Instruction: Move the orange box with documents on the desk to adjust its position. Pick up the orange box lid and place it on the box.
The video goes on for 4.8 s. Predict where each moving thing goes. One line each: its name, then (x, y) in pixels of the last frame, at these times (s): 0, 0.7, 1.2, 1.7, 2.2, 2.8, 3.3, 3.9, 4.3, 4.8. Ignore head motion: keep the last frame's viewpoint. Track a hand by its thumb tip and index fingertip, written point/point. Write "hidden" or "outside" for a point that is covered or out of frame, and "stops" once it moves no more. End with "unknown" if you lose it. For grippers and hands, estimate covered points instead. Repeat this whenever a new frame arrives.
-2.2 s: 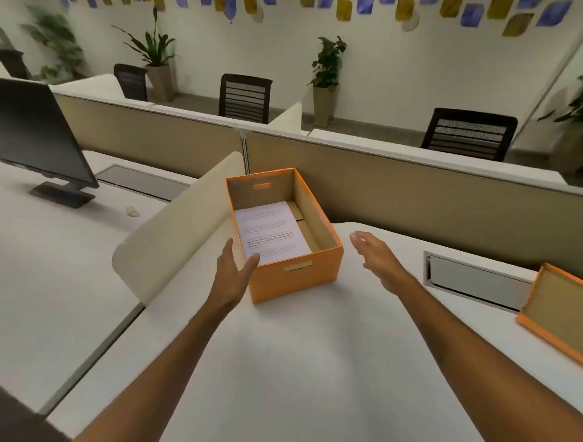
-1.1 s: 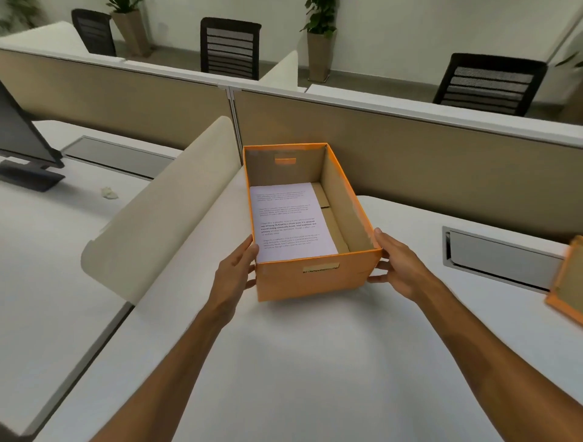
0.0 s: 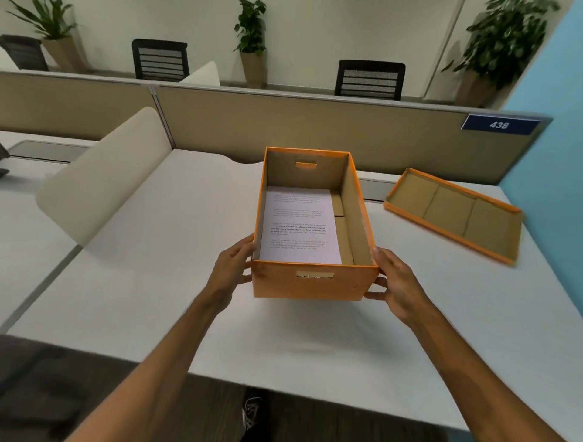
orange cardboard box with documents: (312, 226) (327, 278) (328, 284) (315, 275) stops
orange box lid: (454, 214) (454, 214) (454, 214) (454, 214) (454, 214) (454, 214) (447, 213) (444, 207) (443, 194) (449, 159)
left hand: (257, 239)/(262, 230) (266, 303)/(271, 293) (262, 312)/(265, 302) (301, 301)/(285, 265) (418, 265)/(403, 232) (465, 227)/(445, 210) (461, 230)/(454, 234) (464, 220)/(457, 218) (471, 211)/(459, 205) (517, 176)/(491, 173)
right hand: (375, 248)/(365, 250) (393, 328)/(388, 317) (392, 339)/(390, 325) (401, 328)/(404, 317) (472, 296)/(474, 285) (515, 258)/(516, 254) (519, 250)/(520, 250) (511, 242)/(511, 241) (490, 237)/(502, 223) (506, 214)/(513, 208)

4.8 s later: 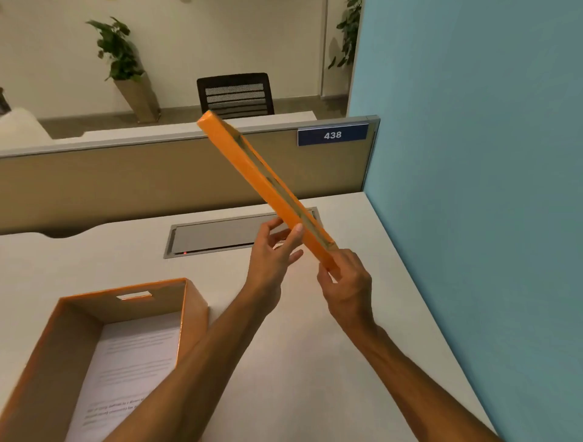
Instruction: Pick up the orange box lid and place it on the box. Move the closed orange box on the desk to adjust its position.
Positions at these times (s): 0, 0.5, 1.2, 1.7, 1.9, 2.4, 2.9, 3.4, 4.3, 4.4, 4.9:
orange cardboard box with documents: (114, 374) (114, 374) (114, 374) (114, 374) (114, 374) (114, 374) (114, 374) (114, 374) (114, 374) (114, 374) outside
orange box lid: (271, 193) (303, 197) (202, 251) (118, 331) (111, 364) (113, 395) (118, 397) (125, 394) (141, 389) (140, 390) (123, 400)
left hand: (301, 224)/(288, 217) (253, 251)/(232, 240) (78, 318)/(87, 300) outside outside outside outside outside outside/(11, 369) outside/(6, 371) outside
right hand: (315, 264)/(326, 252) (356, 260)/(359, 244) (249, 303)/(263, 290) (145, 401)/(173, 371) (138, 428)/(165, 400) outside outside outside/(172, 393) (135, 373)/(167, 331) (131, 378)/(165, 332) outside/(170, 413)

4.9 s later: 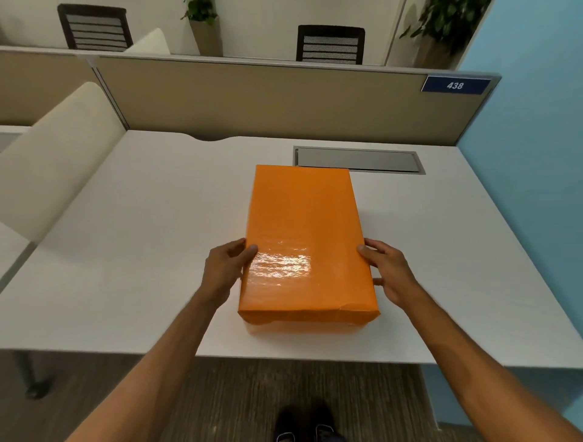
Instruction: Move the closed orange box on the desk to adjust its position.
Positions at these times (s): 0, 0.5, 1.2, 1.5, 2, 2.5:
orange cardboard box with documents: (306, 326) (306, 306) (227, 261) (161, 228) (108, 194) (96, 177)
orange box lid: (306, 239) (298, 223) (215, 187) (163, 165) (124, 142) (115, 130)
left hand: (255, 245)/(248, 238) (249, 236)/(239, 227) (163, 201)/(150, 199) (109, 172)/(111, 172) (75, 151)/(83, 155) (70, 134)/(77, 140)
right hand: (358, 246)/(362, 239) (346, 233)/(350, 221) (262, 189)/(267, 178) (208, 168)/(218, 161) (157, 150)/(173, 145) (146, 137)/(165, 134)

